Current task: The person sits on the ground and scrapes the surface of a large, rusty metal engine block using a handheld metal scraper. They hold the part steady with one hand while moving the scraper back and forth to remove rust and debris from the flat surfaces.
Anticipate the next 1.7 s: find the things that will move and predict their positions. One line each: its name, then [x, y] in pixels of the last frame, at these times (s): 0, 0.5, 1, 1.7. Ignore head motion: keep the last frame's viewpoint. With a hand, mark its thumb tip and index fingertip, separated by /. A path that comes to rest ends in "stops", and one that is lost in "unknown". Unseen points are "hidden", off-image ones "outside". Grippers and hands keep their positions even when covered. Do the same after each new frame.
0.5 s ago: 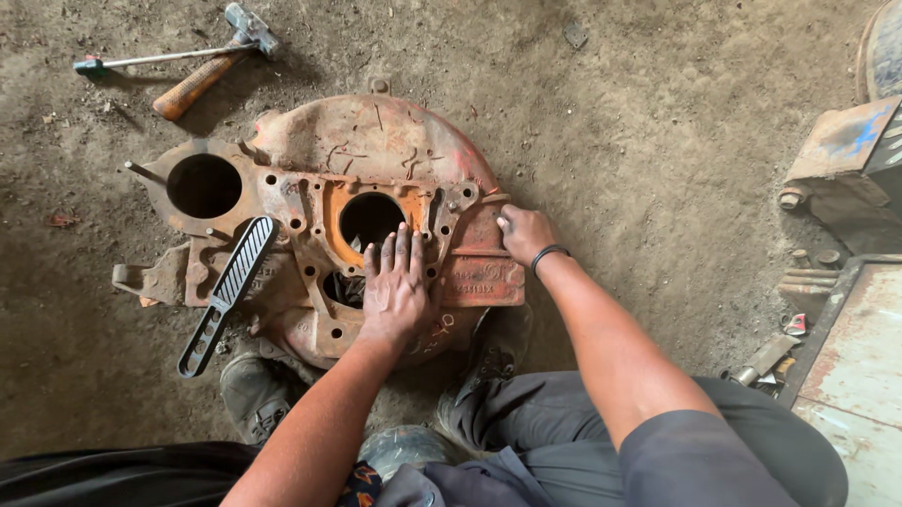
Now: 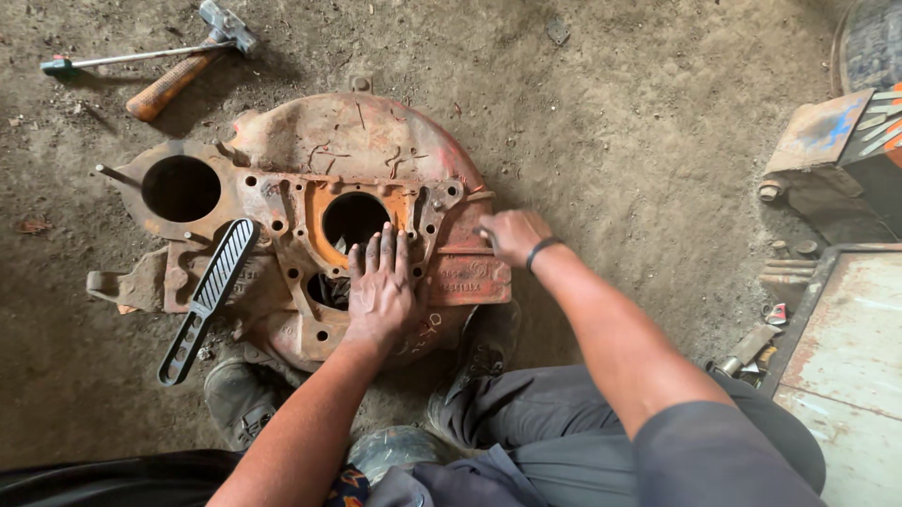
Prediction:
small metal scraper: [483, 231] [478, 221] [481, 226] [464, 221]
left hand: [425, 279]/[396, 230] [424, 280]/[394, 229] [426, 279]/[395, 226] [389, 283]/[378, 236]
right hand: [487, 232]/[490, 230] [480, 220]/[482, 219] [479, 224]/[488, 226] [459, 225]/[471, 222]

